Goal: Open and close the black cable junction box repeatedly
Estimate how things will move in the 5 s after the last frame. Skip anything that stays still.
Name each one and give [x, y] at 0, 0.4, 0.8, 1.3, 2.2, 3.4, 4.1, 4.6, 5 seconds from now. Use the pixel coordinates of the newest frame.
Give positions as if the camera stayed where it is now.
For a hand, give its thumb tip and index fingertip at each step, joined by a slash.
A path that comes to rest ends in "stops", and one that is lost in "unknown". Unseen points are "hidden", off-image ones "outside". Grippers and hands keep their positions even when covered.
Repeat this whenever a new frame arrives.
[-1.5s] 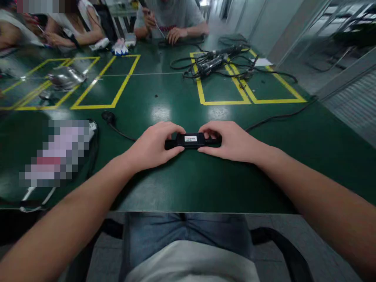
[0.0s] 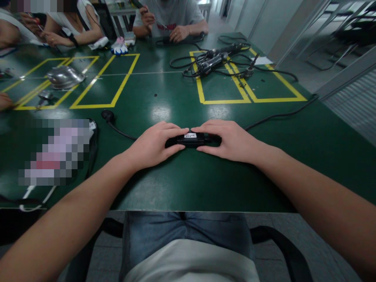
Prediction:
black junction box lid with white label: [190, 136] [190, 133] [191, 132] [191, 132] [191, 133] [191, 136] [191, 136] [190, 129] [181, 126]
left hand: [183, 146]/[190, 132] [184, 146]/[189, 129] [185, 144]/[190, 129] [186, 145]/[189, 129] [185, 144]/[190, 130] [184, 146]/[187, 132] [184, 144]/[188, 133] [182, 138]/[185, 128] [172, 132]/[175, 125]
right hand: [196, 149]/[187, 134] [196, 144]/[187, 130] [196, 143]/[187, 130] [196, 144]/[187, 130] [196, 144]/[187, 130] [197, 145]/[192, 135] [197, 145]/[192, 134] [197, 145]/[192, 125] [205, 141]/[204, 135]

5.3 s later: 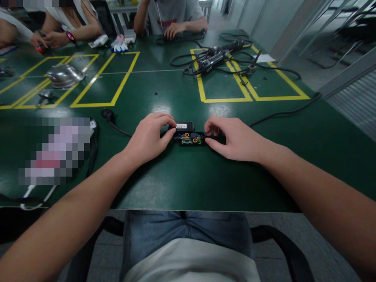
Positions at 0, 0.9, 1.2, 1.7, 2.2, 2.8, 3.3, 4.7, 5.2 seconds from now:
left hand: [173, 130]/[175, 130] [179, 141]/[178, 140] [173, 137]/[177, 138] [173, 139]/[175, 142] [175, 139]/[177, 140] [176, 139]/[174, 143] [176, 140]/[175, 143] [173, 131]/[178, 121] [178, 131]/[181, 122]

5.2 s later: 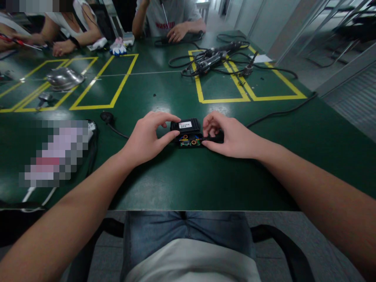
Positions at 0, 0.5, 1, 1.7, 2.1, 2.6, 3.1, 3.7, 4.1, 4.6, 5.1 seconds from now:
black junction box lid with white label: [185, 125] [191, 138] [191, 138] [191, 138] [192, 138] [191, 131] stops
left hand: [177, 132]/[180, 123] [184, 142]/[189, 136] [183, 145]/[188, 136] [184, 146]/[188, 137] [184, 147]/[190, 137] [185, 140]/[189, 130] [184, 140]/[189, 131] [184, 141]/[188, 131] [184, 140]/[189, 131] [187, 141]/[190, 129] [188, 140]/[190, 131]
right hand: [202, 145]/[203, 131] [199, 146]/[195, 137] [198, 147]/[194, 137] [199, 149]/[190, 136] [199, 149]/[188, 134] [199, 141]/[187, 131] stops

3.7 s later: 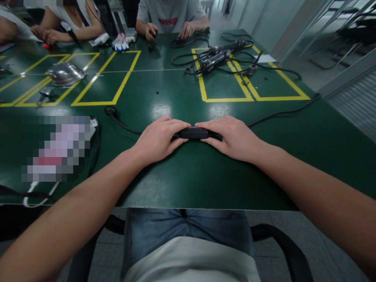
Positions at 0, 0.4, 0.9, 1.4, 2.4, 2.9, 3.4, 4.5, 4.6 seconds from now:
black junction box lid with white label: [194, 129] [194, 130] [194, 131] [193, 131] [193, 132] [194, 133] [195, 132] [186, 121] [183, 124]
left hand: [186, 139]/[190, 130] [186, 138]/[191, 130] [189, 140]/[192, 128] [190, 139]/[193, 130] [190, 140]/[195, 130] [190, 140]/[195, 129] [188, 142]/[195, 129] [180, 129]/[180, 120] [177, 129]/[177, 123]
right hand: [201, 139]/[190, 129] [201, 138]/[192, 129] [200, 139]/[190, 129] [199, 140]/[190, 130] [198, 140]/[189, 131] [197, 142]/[190, 131] [197, 141]/[191, 131] [198, 147]/[193, 116] [199, 145]/[196, 122]

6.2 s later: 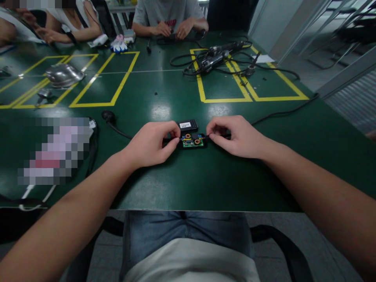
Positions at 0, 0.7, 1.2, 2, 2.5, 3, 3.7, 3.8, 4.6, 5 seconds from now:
black junction box lid with white label: [185, 125] [185, 125] [185, 125] [178, 127] [177, 127] [177, 127] [187, 137] [187, 139] stops
black junction box base with circuit board and power cable: [193, 141] [192, 142] [188, 142] [185, 143] [186, 143] [186, 143] [189, 144] stops
left hand: [177, 141]/[176, 142] [175, 140]/[174, 144] [170, 141]/[169, 144] [173, 132]/[172, 131] [173, 132]/[178, 126] [171, 132]/[175, 122] [183, 142]/[188, 137] [183, 144]/[188, 139] [184, 148]/[191, 140] [184, 148]/[190, 139]
right hand: [209, 138]/[209, 140] [206, 140]/[206, 141] [201, 142]/[202, 143] [199, 143]/[199, 145] [200, 142]/[200, 143] [202, 143]/[202, 143] [203, 144]/[201, 137] [203, 144]/[199, 136] [196, 149]/[195, 140] [195, 149]/[195, 140]

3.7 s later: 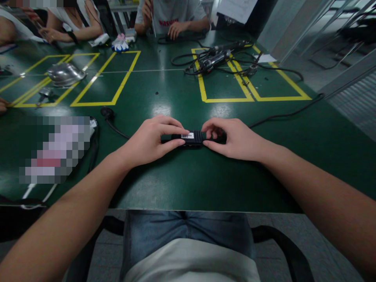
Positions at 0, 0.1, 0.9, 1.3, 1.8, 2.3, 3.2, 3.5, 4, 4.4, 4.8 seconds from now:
left hand: [184, 141]/[189, 137] [184, 143]/[189, 139] [185, 147]/[192, 139] [184, 147]/[191, 139] [185, 147]/[191, 138] [185, 148]/[191, 138] [184, 147]/[189, 129] [185, 145]/[188, 128] [184, 145]/[188, 129] [183, 148]/[188, 131] [181, 148]/[188, 132]
right hand: [204, 144]/[202, 137] [204, 144]/[200, 136] [197, 148]/[196, 140] [196, 149]/[196, 140] [196, 149]/[196, 140] [193, 149]/[196, 140] [191, 150]/[190, 136] stops

